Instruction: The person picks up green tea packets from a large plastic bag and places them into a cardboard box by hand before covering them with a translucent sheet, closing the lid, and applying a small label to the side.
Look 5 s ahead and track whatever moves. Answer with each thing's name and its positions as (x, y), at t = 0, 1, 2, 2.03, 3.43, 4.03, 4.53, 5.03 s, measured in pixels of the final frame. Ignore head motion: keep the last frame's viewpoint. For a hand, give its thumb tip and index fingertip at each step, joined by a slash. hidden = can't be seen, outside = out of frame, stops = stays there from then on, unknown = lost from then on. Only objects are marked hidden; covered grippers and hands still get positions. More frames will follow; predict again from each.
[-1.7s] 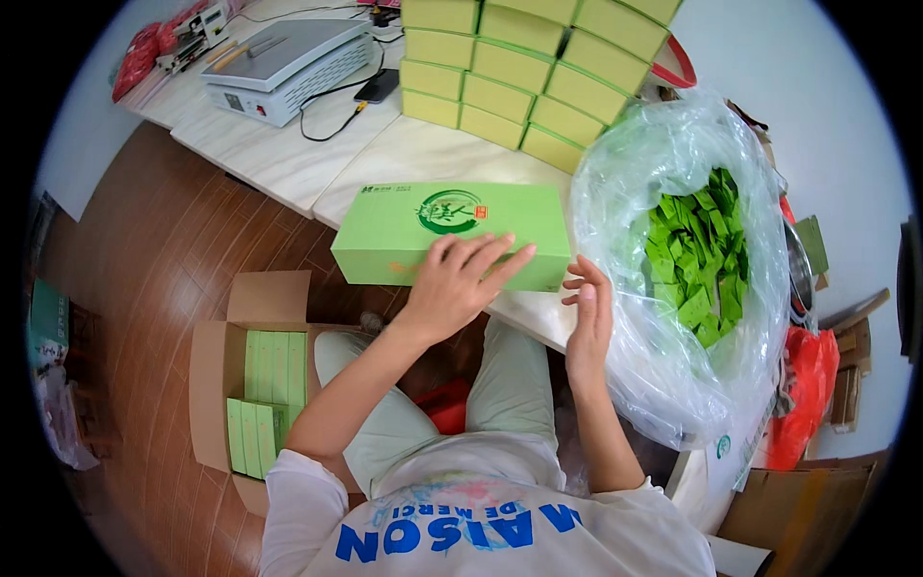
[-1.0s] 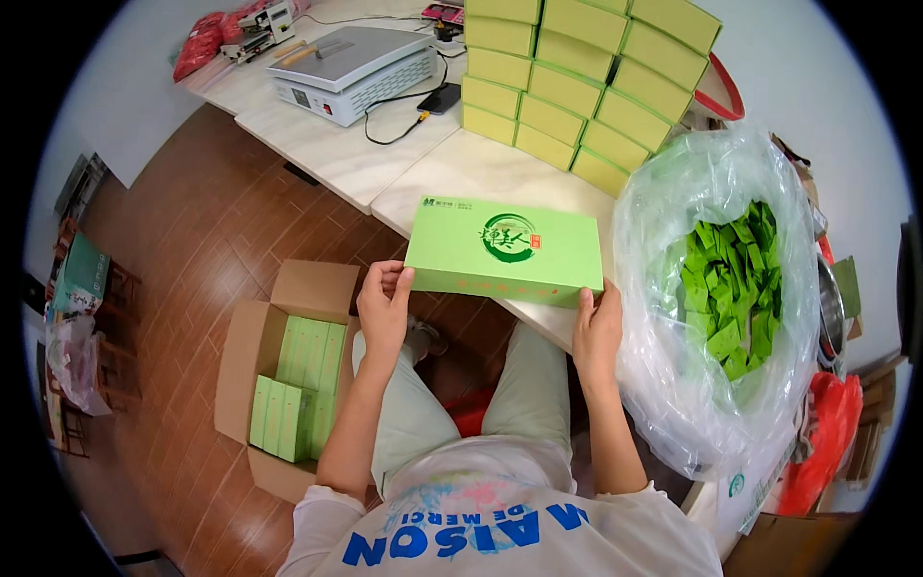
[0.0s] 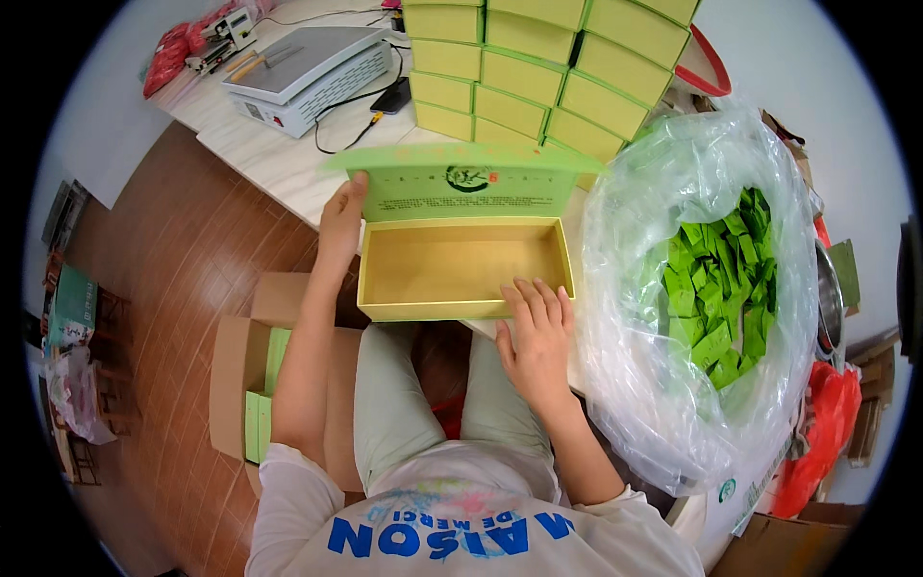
green tea box with hinged lid: (464, 245) (460, 228) (451, 235) (449, 235) (457, 279) stops
bunch of green tea packets: hidden hidden hidden hidden (669, 339) (593, 317) (488, 397) (426, 398)
left hand: (364, 178)/(374, 191) (349, 215)/(373, 207) (356, 222)/(371, 217) (357, 222)/(371, 217) (650, 312)/(639, 280) (584, 292)/(619, 300) (497, 387)/(508, 371) (434, 380)/(440, 386)
right hand: (508, 325)/(512, 289) (631, 348)/(651, 321) (694, 191)/(717, 164) (692, 188)/(714, 163) (663, 347)/(674, 331) (698, 348)/(699, 333) (519, 373)/(525, 355) (487, 411)/(474, 394)

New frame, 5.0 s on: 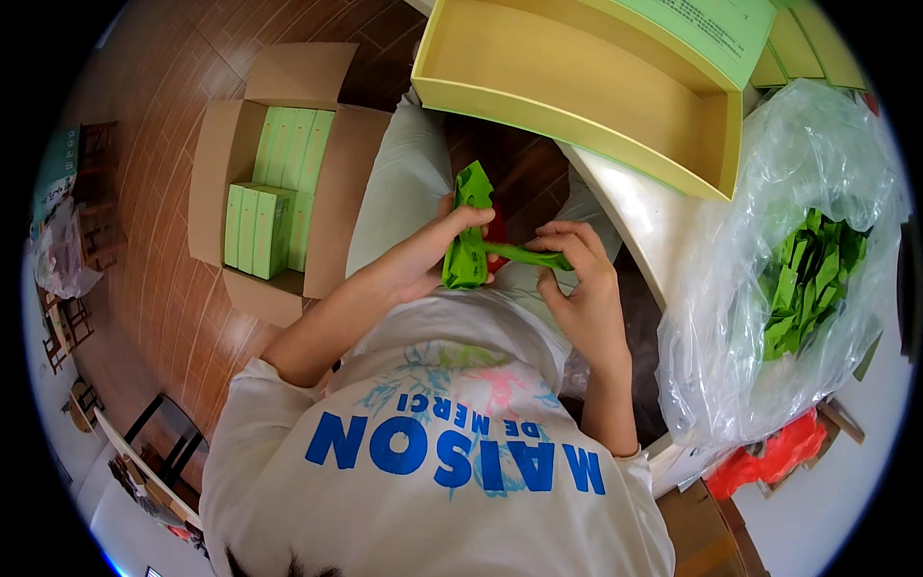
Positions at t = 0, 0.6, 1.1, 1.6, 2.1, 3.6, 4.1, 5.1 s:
bunch of green tea packets: (469, 231) (490, 248) (492, 281) (484, 294) (480, 259) (485, 265) (489, 270) (618, 245)
left hand: (489, 210)/(485, 212) (511, 264)/(491, 210) (507, 291)/(489, 226) (499, 303)/(492, 237) (499, 257)/(483, 212) (502, 263)/(493, 212) (505, 271)/(499, 210) (656, 285)/(639, 127)
right hand: (548, 275)/(541, 249) (531, 247)/(536, 210) (513, 259)/(522, 232) (497, 277)/(496, 251) (514, 244)/(521, 231) (529, 256)/(543, 224) (741, 280)/(770, 272) (677, 186)/(682, 164)

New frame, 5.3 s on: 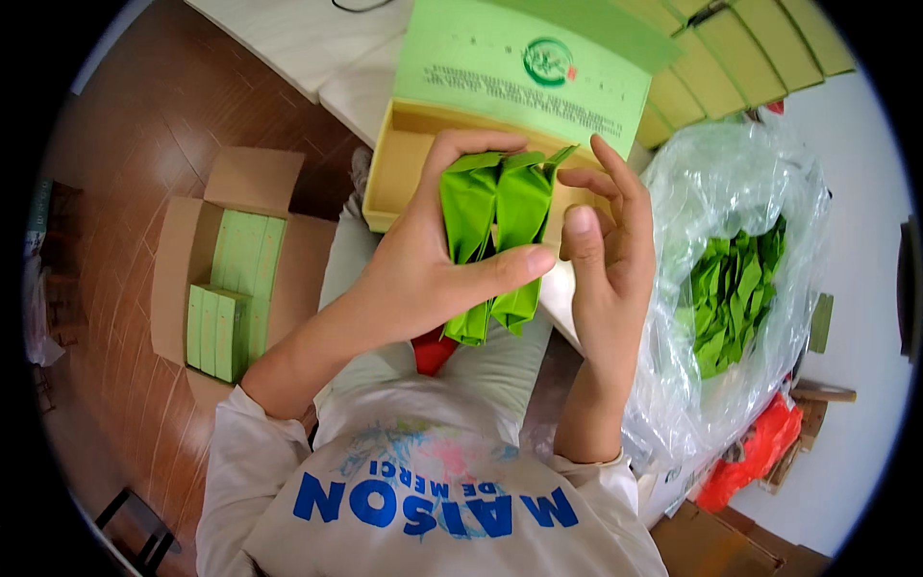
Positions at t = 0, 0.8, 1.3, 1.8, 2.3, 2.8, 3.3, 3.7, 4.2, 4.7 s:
green tea box with hinged lid: (512, 115) (512, 115) (512, 115) (510, 132) (515, 146) stops
bunch of green tea packets: (495, 242) (426, 173) (427, 181) (415, 183) (411, 173) stops
bunch of green tea packets: hidden hidden hidden hidden hidden (753, 290) (536, 291) (494, 270) (509, 285) (453, 305)
left hand: (546, 261)/(517, 143) (442, 119)/(427, 109) (440, 125)/(430, 116) (391, 156)/(380, 116) (372, 177)/(341, 124) (541, 312)/(551, 296) (506, 267)/(552, 245) (467, 236)/(502, 266) (511, 257)/(530, 291) (448, 280)/(451, 272)
right hand: (568, 208)/(592, 150) (466, 125)/(462, 114) (453, 144)/(462, 122) (438, 156)/(460, 147) (695, 245)/(715, 237) (728, 319)/(732, 306) (557, 339)/(556, 315) (521, 343)/(538, 337) (486, 371)/(484, 354) (469, 328)/(479, 350)

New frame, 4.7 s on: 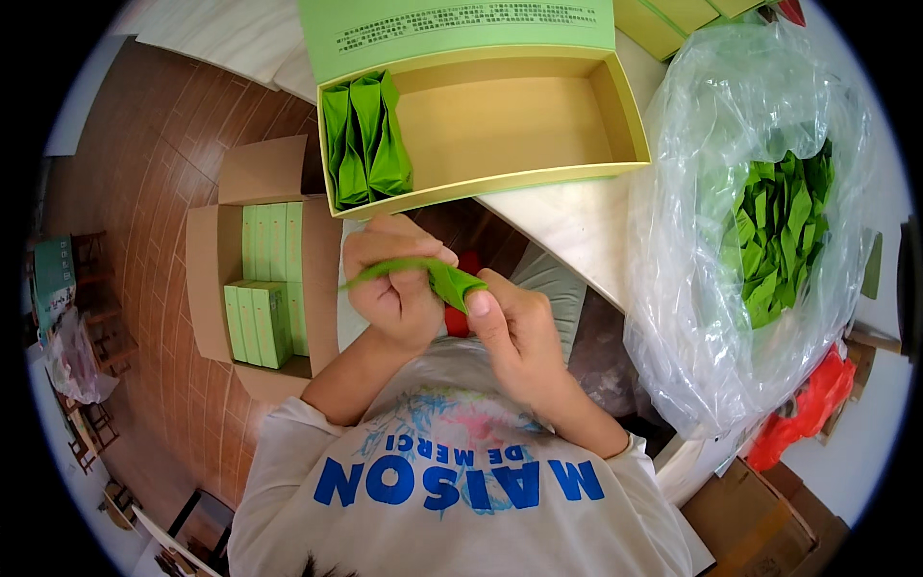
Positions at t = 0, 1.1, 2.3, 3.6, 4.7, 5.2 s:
bunch of green tea packets: (433, 277) (411, 220) (563, 283) (632, 273) (628, 276) (647, 265)
left hand: (411, 253)/(416, 242) (355, 172)/(405, 210) (471, 274)/(512, 223) (671, 261)/(670, 229) (664, 303)/(654, 217) (679, 294)/(643, 186)
right hand: (459, 299)/(480, 319) (483, 325)/(496, 293) (563, 319)/(588, 288) (822, 307)/(814, 297) (812, 266)/(809, 238) (666, 302)/(674, 269)

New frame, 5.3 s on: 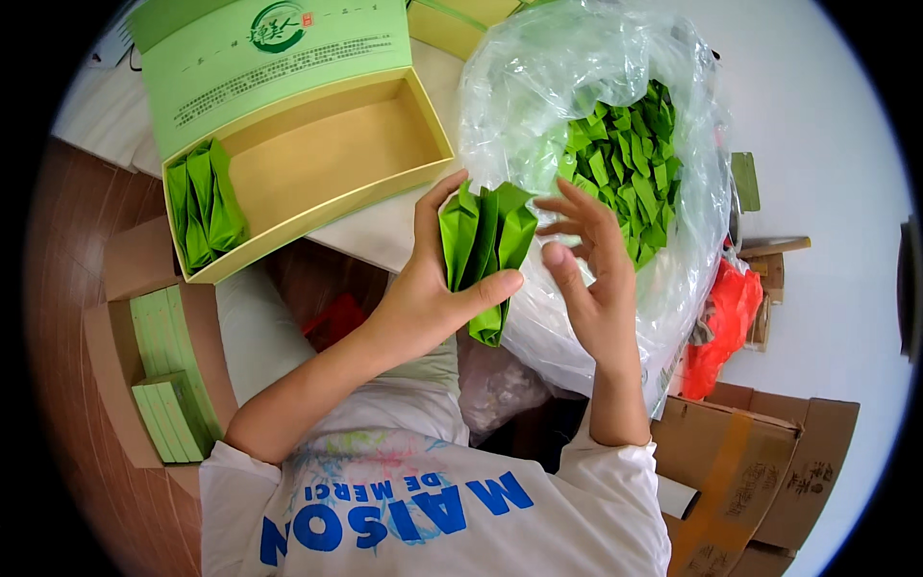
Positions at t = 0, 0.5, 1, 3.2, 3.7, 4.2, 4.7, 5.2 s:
bunch of green tea packets: (485, 257) (459, 277) (441, 274) (275, 175) (278, 204) (262, 181) stops
left hand: (515, 279)/(460, 181) (497, 301)/(451, 201) (482, 291)/(433, 205) (247, 117)/(229, 111) (264, 135)/(246, 101) (214, 135)/(222, 109) (299, 226)/(305, 221) (548, 266)/(551, 194)
right hand: (541, 241)/(554, 203) (598, 152)/(601, 148) (625, 151)/(637, 137) (274, 118)/(277, 101) (272, 152)/(278, 112) (594, 151)/(604, 134) (603, 123)/(623, 105) (636, 268)/(628, 221)

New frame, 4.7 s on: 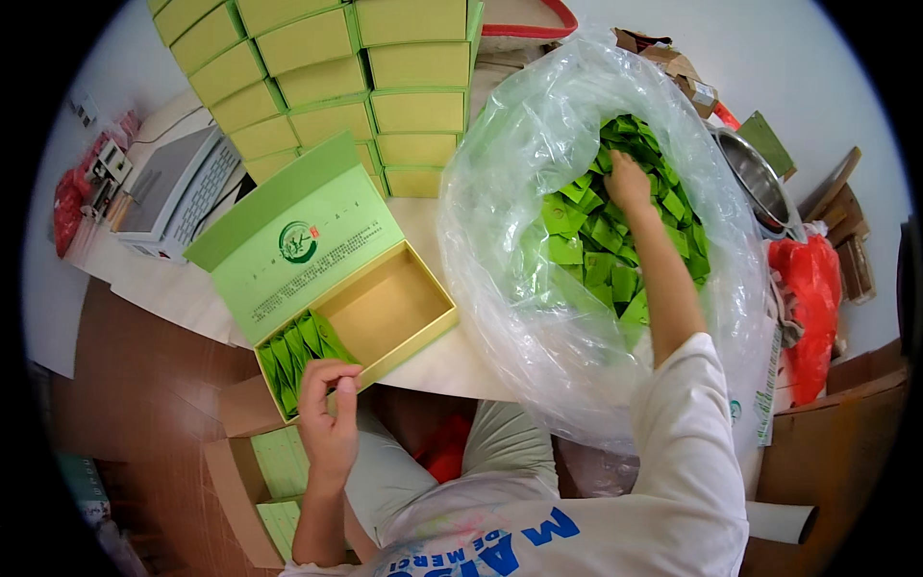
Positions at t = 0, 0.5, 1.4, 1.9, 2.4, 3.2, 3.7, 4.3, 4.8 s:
bunch of green tea packets: hidden (600, 331) (507, 365) (523, 323) (500, 296) (493, 320) (522, 322) (507, 339) (509, 348)
left hand: (350, 377)/(353, 373) (536, 360)/(530, 296) (534, 374)/(514, 311) (526, 298)/(543, 281) (475, 270)/(515, 260) (504, 306)/(505, 287) (542, 315)/(540, 284) (520, 333)/(528, 311) (520, 345)/(526, 316)
right hand: (604, 178)/(612, 150) (639, 324)/(609, 286) (654, 151)/(656, 141) (618, 251)/(604, 251) (512, 369)/(506, 279) (651, 307)/(654, 267) (670, 306)/(652, 274) (673, 295)/(680, 269) (665, 305)/(691, 277)

